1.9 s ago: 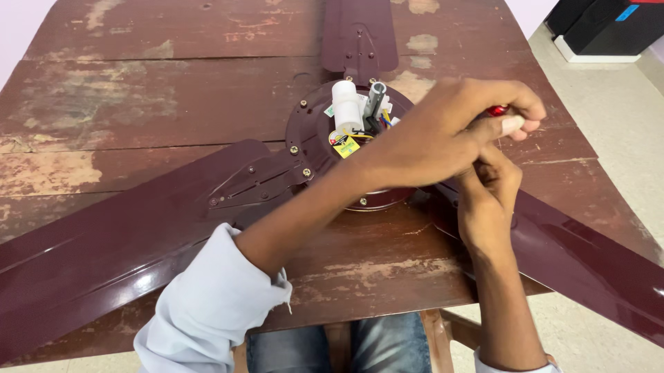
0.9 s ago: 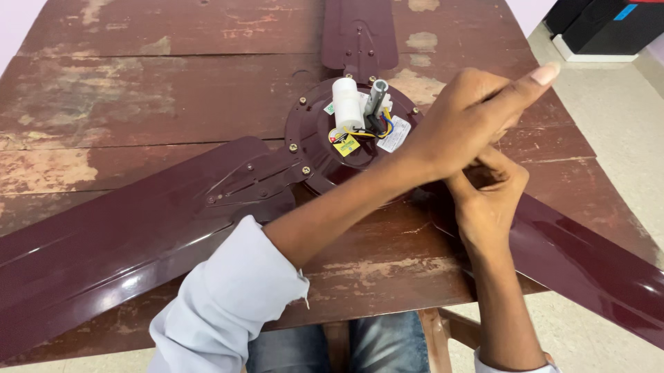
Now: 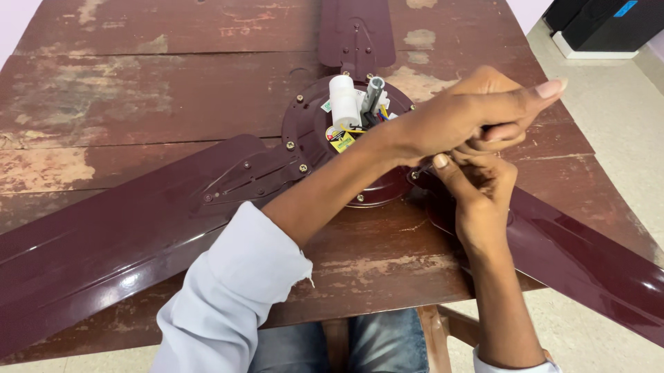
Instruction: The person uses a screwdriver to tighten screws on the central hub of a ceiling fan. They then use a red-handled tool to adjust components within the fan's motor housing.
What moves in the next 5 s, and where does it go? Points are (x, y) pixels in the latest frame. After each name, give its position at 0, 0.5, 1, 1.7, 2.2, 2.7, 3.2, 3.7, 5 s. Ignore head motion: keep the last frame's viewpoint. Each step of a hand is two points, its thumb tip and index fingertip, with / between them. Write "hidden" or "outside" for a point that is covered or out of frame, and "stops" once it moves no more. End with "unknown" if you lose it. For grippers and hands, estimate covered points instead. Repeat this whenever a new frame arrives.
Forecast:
red-capped screwdriver: (448, 153) hidden hidden hidden hidden (473, 103) (461, 129) (450, 153) hidden
left hand: (551, 90)/(481, 142) (535, 106)/(484, 152) (532, 65)/(509, 129) (524, 70)/(485, 131) (548, 88)/(505, 132) (529, 85)/(519, 94) (549, 71)/(488, 135) (553, 93)/(482, 134) (534, 69)/(491, 134)
right hand: (440, 161)/(436, 148) (440, 158)/(451, 169) (437, 159)/(436, 151) (432, 160)/(437, 148) (441, 164)/(453, 156) (450, 163)/(442, 153) (449, 164)/(447, 151) (434, 159)/(444, 158) (461, 176)/(453, 181)

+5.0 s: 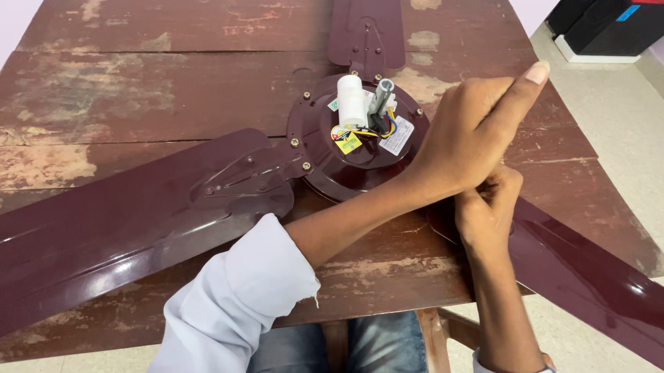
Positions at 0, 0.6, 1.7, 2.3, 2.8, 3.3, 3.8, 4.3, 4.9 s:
red-capped screwdriver: hidden hidden (406, 141) (364, 141) (344, 149) (318, 124) (320, 132) (336, 131) (320, 124)
left hand: (541, 71)/(496, 136) (537, 79)/(500, 130) (292, 102)/(265, 87) (280, 152)/(262, 138) (278, 160)/(260, 143) (279, 149)/(266, 115) (310, 110)/(328, 122) (323, 144)/(330, 117) (327, 111)/(345, 110)
right hand: (464, 177)/(456, 182) (450, 158)/(446, 157) (389, 162)/(378, 154) (355, 164)/(345, 154) (337, 170)/(328, 161) (316, 150)/(307, 135) (316, 152)/(307, 130) (331, 151)/(324, 127) (327, 161)/(318, 146)

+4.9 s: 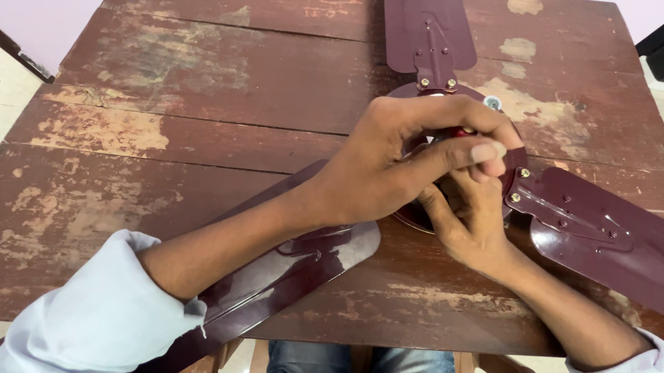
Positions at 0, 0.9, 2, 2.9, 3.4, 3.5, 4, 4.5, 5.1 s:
maroon three-blade ceiling fan: (446, 155) (455, 157) (454, 159) (448, 158) (454, 158) (457, 158) (453, 148) (467, 149) (453, 147)
red-capped screwdriver: (441, 148) (445, 153) (445, 169) (442, 160) (433, 163) (439, 163) (440, 169) (453, 171) (440, 180)
left hand: (489, 148)/(507, 148) (484, 144)/(506, 142) (486, 164)/(514, 140) (483, 162)/(480, 119) (472, 146)/(484, 126) (491, 144)/(506, 121) (502, 161)/(497, 133) (472, 163)/(507, 133) (465, 190)/(476, 143)
right hand: (422, 185)/(417, 166) (423, 188)/(446, 132) (428, 192)/(420, 178) (430, 190)/(423, 180) (422, 184)/(407, 182) (421, 184)/(410, 185) (435, 194)/(432, 185) (433, 195)/(425, 185) (436, 204)/(432, 196)

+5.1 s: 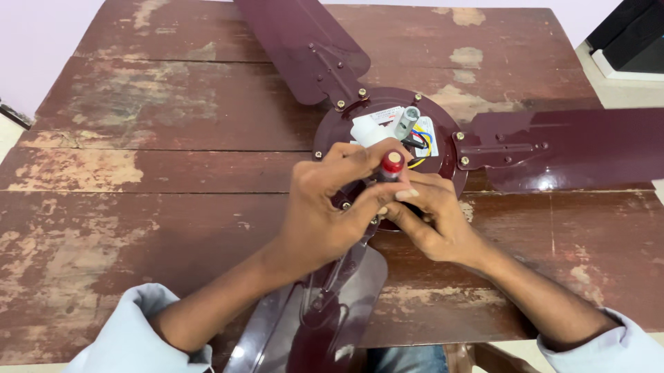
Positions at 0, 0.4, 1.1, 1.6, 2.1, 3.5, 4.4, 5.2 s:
red-capped screwdriver: (382, 183) (398, 168) (393, 184) (378, 180) (379, 188) (396, 187) (379, 188) (392, 190)
left hand: (395, 191)/(398, 148) (399, 170)/(422, 128) (398, 174)/(414, 140) (390, 167)/(384, 133) (401, 181)/(380, 151) (397, 170)/(435, 160) (398, 185)/(386, 152) (410, 187)/(422, 155)
right hand: (387, 206)/(383, 199) (392, 195)/(380, 195) (395, 201)/(384, 200) (384, 199)/(397, 181) (398, 209)/(390, 195) (412, 197)/(396, 178) (388, 210)/(395, 169) (400, 208)/(382, 190)

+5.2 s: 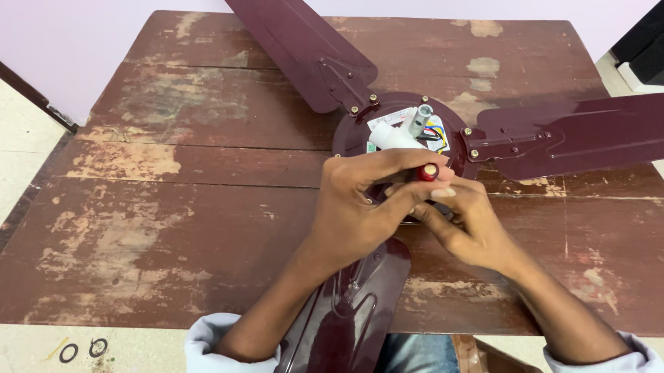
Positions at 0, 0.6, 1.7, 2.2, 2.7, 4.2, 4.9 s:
maroon three-blade ceiling fan: (405, 154) (405, 154) (420, 154) (404, 143) (396, 149) stops
red-capped screwdriver: (411, 191) (418, 184) (417, 159) (419, 164) (411, 170) (413, 163) (411, 160)
left hand: (430, 186)/(442, 156) (446, 182)/(436, 150) (415, 157)/(420, 111) (433, 164)/(437, 119) (410, 148)/(429, 119) (435, 163)/(420, 122) (419, 141)/(425, 117)
right hand: (417, 209)/(400, 192) (432, 204)/(424, 178) (413, 188)/(405, 154) (409, 192)/(421, 149) (401, 192)/(408, 172) (404, 201)/(407, 181) (406, 200)/(421, 155)

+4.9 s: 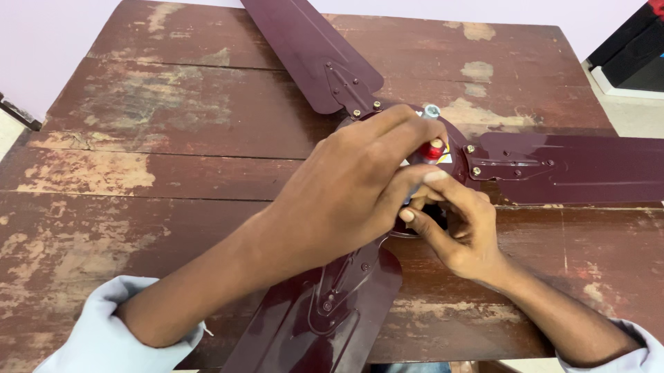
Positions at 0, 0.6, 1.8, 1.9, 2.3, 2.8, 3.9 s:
red-capped screwdriver: (417, 178) (423, 181) (417, 191) (418, 190) (428, 185) (424, 198) (415, 191)
left hand: (431, 163)/(438, 138) (441, 183)/(448, 148) (425, 177)/(456, 138) (416, 180)/(465, 144) (460, 191)/(479, 131) (439, 189)/(459, 164) (451, 198)/(431, 163)
right hand: (408, 217)/(425, 171) (414, 213)/(421, 192) (405, 215)/(411, 194) (408, 216)/(406, 191) (411, 216)/(405, 209) (403, 223)/(395, 204) (412, 220)/(406, 212)

